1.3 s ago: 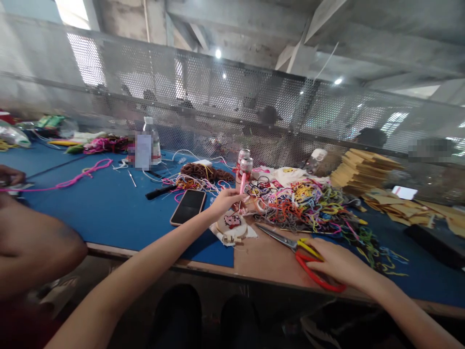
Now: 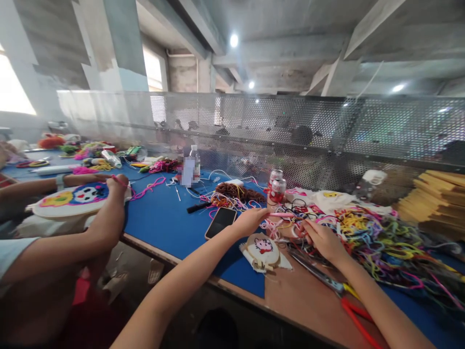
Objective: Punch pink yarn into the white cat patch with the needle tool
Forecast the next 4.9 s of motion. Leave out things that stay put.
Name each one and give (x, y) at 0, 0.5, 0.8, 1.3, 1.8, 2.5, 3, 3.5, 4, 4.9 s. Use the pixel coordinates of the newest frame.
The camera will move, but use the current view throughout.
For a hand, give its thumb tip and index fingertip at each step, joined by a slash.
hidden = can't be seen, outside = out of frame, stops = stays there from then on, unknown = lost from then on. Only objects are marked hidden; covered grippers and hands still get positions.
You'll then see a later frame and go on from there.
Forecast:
pink punch needle: (282, 215) (287, 216) (299, 211) (310, 219) stops
small embroidery hoop with white cat patch: (262, 249) (262, 249) (262, 249) (262, 249) (262, 249) (262, 249) (264, 246) (265, 233) (267, 226) (267, 226)
left hand: (269, 217)/(270, 217) (276, 224)/(276, 225) (282, 224)/(281, 209) (265, 229)/(258, 229) (274, 237)/(259, 235) (268, 233)/(261, 233) (265, 223)/(263, 226) (271, 212)/(270, 214) (272, 213)/(269, 215) (270, 227)/(271, 223)
right hand: (303, 223)/(302, 234) (283, 227)/(280, 229) (283, 209)/(283, 212) (298, 212)/(299, 217) (298, 213)/(301, 217) (296, 214)/(298, 218) (297, 215)/(299, 214) (297, 214)/(299, 211) stops

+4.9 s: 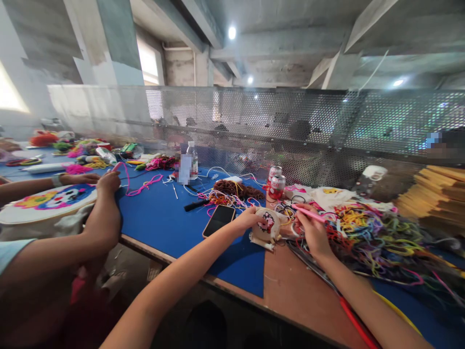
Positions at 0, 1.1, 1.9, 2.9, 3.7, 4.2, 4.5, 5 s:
pink punch needle: (311, 214) (319, 215) (321, 212) (318, 214) stops
left hand: (269, 224)/(270, 220) (274, 216)/(270, 206) (279, 223)/(277, 213) stops
right hand: (295, 211)/(297, 207) (299, 211)/(300, 211) (300, 214)/(301, 215) (298, 215)/(297, 218) stops

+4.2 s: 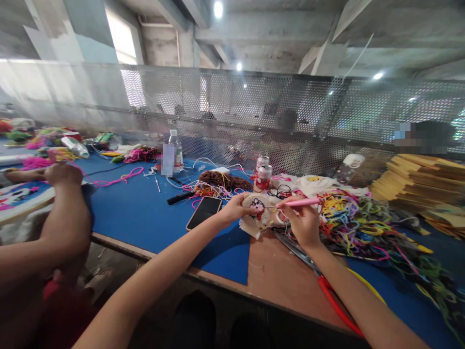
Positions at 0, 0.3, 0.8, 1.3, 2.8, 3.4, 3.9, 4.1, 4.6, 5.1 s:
pink punch needle: (301, 203) (299, 204) (299, 204) (295, 207) (295, 208) (294, 210) (276, 218) (290, 207) (296, 207) (294, 207)
right hand: (282, 204)/(282, 208) (279, 205)/(280, 208) (280, 208)/(281, 209) (277, 210)/(277, 211) (278, 211)/(276, 210) (277, 214)/(275, 210) (267, 216)/(267, 214) (274, 210)/(273, 211) (282, 208)/(278, 209) (280, 210)/(276, 212)

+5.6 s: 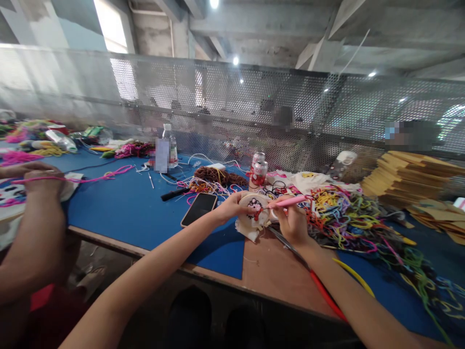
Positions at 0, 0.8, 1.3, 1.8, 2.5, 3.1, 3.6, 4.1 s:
red and yellow handled scissors: (308, 268) (308, 268) (308, 268) (312, 246) (310, 254) (341, 270) (312, 265) (299, 251)
pink punch needle: (288, 202) (272, 202) (257, 204) (253, 205) (251, 202) stops
small embroidery hoop with white cat patch: (253, 210) (251, 229) stops
left hand: (258, 212)/(260, 203) (255, 227)/(257, 221) (259, 227)/(264, 219) (259, 220)/(258, 217) (260, 214)/(257, 212) stops
right hand: (274, 206)/(272, 206) (261, 211)/(265, 213) (251, 214)/(255, 215) (291, 241)/(296, 253) (338, 278)/(347, 292) (356, 297)/(339, 272) (318, 284)/(320, 270) (305, 268)/(306, 253)

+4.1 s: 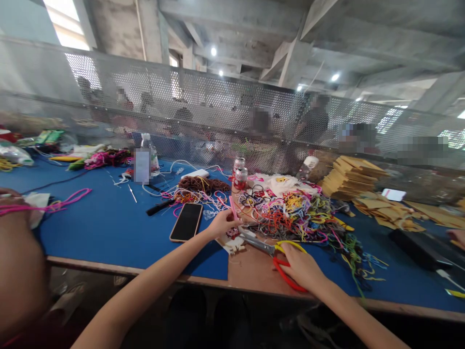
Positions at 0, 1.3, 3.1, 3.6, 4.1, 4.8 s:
red and yellow handled scissors: (273, 250) (282, 251) (294, 259) stops
pink punch needle: (234, 209) (222, 199) (220, 205) (217, 209) (217, 205) hidden
small embroidery hoop with white cat patch: (233, 237) (233, 237) (233, 237) (233, 237) (233, 237) (237, 218)
left hand: (243, 222)/(238, 221) (233, 210)/(231, 210) (224, 220)/(227, 219) (233, 224)/(226, 224) (233, 220)/(226, 222) (232, 208)/(231, 214)
right hand: (279, 262)/(279, 250) (290, 262)/(287, 250) unknown

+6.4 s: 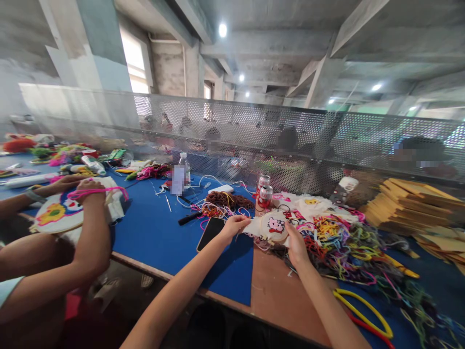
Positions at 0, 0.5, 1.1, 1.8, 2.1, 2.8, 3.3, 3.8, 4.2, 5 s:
small embroidery hoop with white cat patch: (274, 228) (272, 228) (269, 230) (262, 235) (262, 237) (261, 238) (261, 237) (261, 237) (262, 239) (260, 247)
left hand: (253, 219)/(249, 223) (258, 225)/(260, 228) (256, 223)/(256, 229) (259, 233)/(259, 231) (259, 237)/(258, 234) (262, 239)/(257, 241) (262, 236)/(256, 240) unknown
right hand: (284, 223)/(281, 220) (283, 223)/(281, 221) (279, 224)/(276, 221) (267, 231)/(264, 225) (261, 237)/(260, 227) (260, 239)/(260, 228) (260, 238)/(260, 229) (261, 239)/(260, 231) (270, 230)/(267, 229) (265, 234)/(263, 238)

